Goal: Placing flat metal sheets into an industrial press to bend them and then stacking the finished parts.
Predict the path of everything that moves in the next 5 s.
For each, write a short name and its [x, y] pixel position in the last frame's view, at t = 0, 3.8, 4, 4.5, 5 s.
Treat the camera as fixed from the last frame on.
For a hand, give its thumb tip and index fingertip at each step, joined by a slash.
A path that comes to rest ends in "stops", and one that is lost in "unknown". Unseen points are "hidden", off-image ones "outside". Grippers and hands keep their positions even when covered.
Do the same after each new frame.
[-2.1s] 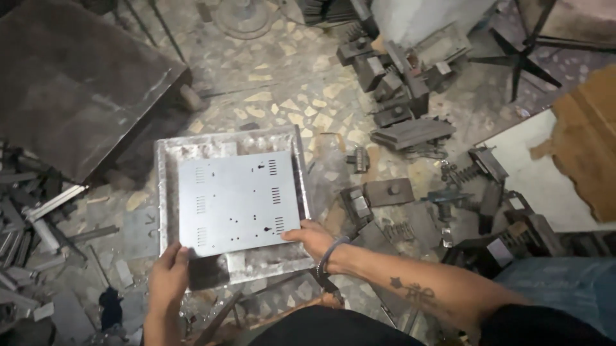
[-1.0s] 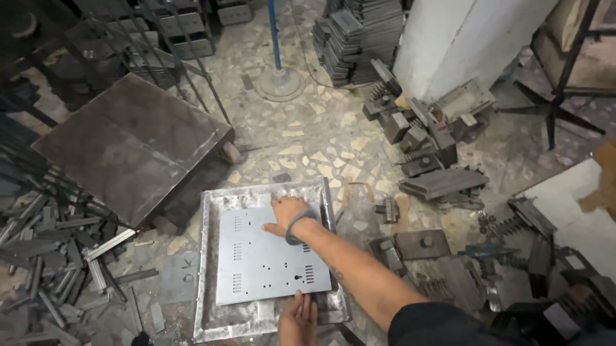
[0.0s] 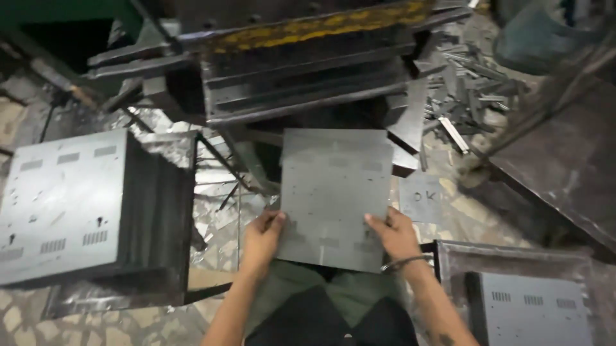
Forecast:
slotted gray metal sheet: [334, 199] [317, 185] [302, 195] stops
slotted gray metal sheet: [63, 207] [64, 250] [157, 203] [260, 103] [259, 91]
left hand: [283, 218]/[286, 217] outside/[22, 327] [91, 278]/[111, 270] [215, 151]/[229, 150] [212, 123]/[223, 127]
right hand: [367, 220]/[373, 222] [353, 211]/[346, 209] [302, 245]/[292, 244] [298, 116]/[302, 125] [281, 95]/[288, 100]

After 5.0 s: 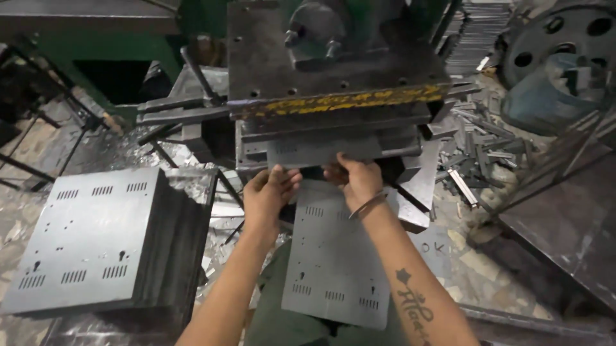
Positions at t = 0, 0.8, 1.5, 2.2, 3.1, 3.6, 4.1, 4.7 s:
slotted gray metal sheet: [323, 146] [317, 148] [316, 148] [317, 153] [319, 214] [319, 260] stops
slotted gray metal sheet: [85, 235] [85, 235] [85, 235] [85, 235] [66, 246] [106, 234] [91, 253] [334, 182]
left hand: [276, 166]/[283, 171] [268, 167]/[276, 172] [270, 165]/[278, 169] [271, 166]/[274, 166] [109, 207]/[106, 209] [26, 263]/outside [25, 334]/[51, 318] [285, 205]/[295, 200]

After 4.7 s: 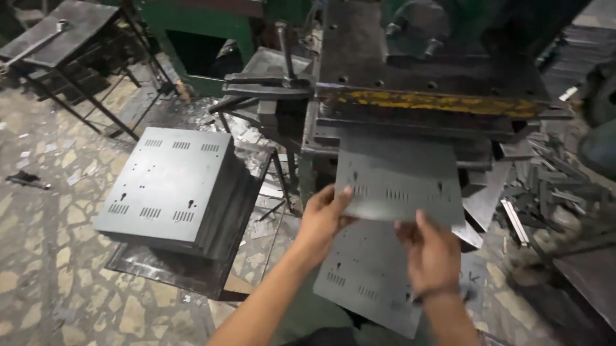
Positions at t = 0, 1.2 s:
slotted gray metal sheet: [398, 180] [387, 146]
left hand: [346, 191]/[354, 189] [305, 158]/[314, 162]
right hand: [423, 217]/[420, 221] [403, 154]/[405, 159]

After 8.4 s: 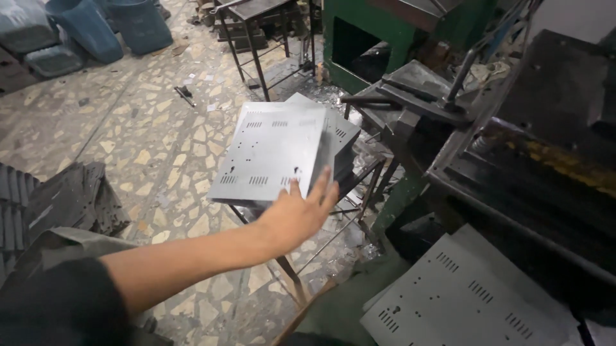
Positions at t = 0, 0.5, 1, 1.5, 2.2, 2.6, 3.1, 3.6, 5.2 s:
slotted gray metal sheet: [269, 152] [278, 158] [261, 159] [454, 210] outside outside [612, 247] [593, 253] [468, 328]
slotted gray metal sheet: hidden hidden hidden [286, 173] [286, 173] [286, 173] [286, 173] [286, 173] [250, 172]
left hand: [316, 205]/[333, 183] [263, 166]/[229, 154] [195, 163]/[201, 164] [370, 208]/[373, 217] [516, 229]/[516, 234] [503, 220]/[508, 227] [477, 206]/[482, 214] [479, 205]/[471, 200] [196, 177]/[200, 176]

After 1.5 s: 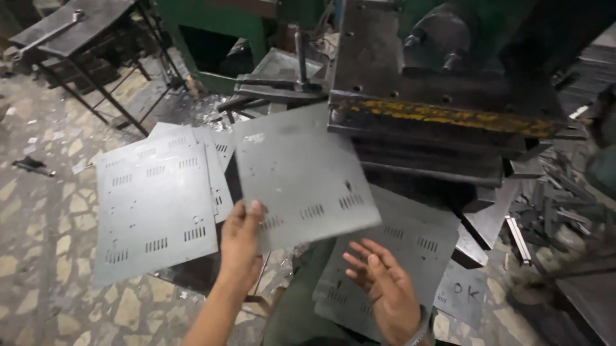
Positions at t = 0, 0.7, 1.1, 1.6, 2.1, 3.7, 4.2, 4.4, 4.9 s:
slotted gray metal sheet: [303, 178] [444, 157] [437, 156] [416, 152] [412, 161] [385, 256] [399, 284] stops
slotted gray metal sheet: [156, 213] [156, 213] [156, 213] [156, 213] [156, 213] [121, 229] [404, 200] [419, 164] [407, 156]
left hand: [254, 205]/[263, 211] [375, 164]/[379, 167] [365, 160]/[372, 164] [343, 159]/[350, 162] [345, 156]/[341, 154] [42, 269]/[54, 264] [340, 203]/[348, 198] [367, 173]/[367, 173] [354, 160]/[354, 160]
right hand: [374, 259]/[362, 242] [449, 165]/[446, 169] [440, 163]/[440, 167] [416, 162]/[417, 165] [416, 164]/[416, 166] [382, 318]/[371, 322] [421, 246]/[410, 250] [431, 180]/[429, 184] [416, 164]/[419, 167]

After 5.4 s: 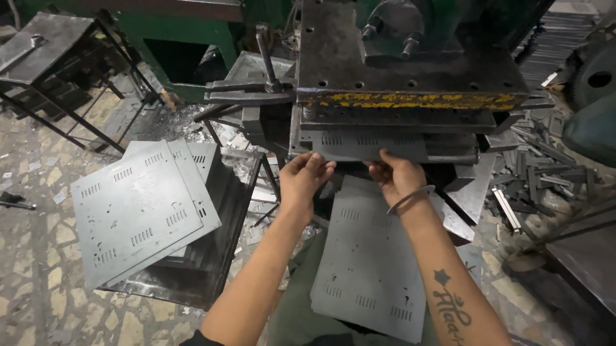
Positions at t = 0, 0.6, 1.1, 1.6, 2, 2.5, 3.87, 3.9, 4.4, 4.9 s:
slotted gray metal sheet: [369, 146] [370, 149] [380, 172] [392, 248] [376, 257] [376, 257] [376, 257] [376, 257] [376, 257] hidden
slotted gray metal sheet: [137, 211] [137, 211] [129, 219] [87, 239] [291, 204] [390, 151] [369, 153] [369, 153] [399, 214] [382, 251]
slotted gray metal sheet: hidden hidden hidden [145, 219] [145, 219] [145, 219] [145, 219] [145, 219] [137, 219] [166, 205]
left hand: [314, 155]/[317, 154] [316, 153]/[318, 154] [193, 178]/[176, 166] outside/[17, 295] [228, 235]/[237, 240] [344, 161]/[342, 163] [319, 156]/[319, 160] [319, 155]/[318, 160] [90, 258]/[76, 278] [99, 272]/[110, 268]
right hand: [383, 152]/[386, 154] [382, 149]/[385, 153] [404, 202]/[394, 204] [394, 328]/[399, 308] [360, 309]/[352, 286] [413, 157]/[413, 162] [389, 153]/[390, 155] [389, 153]/[389, 154] [428, 274]/[412, 295] [415, 318]/[400, 320]

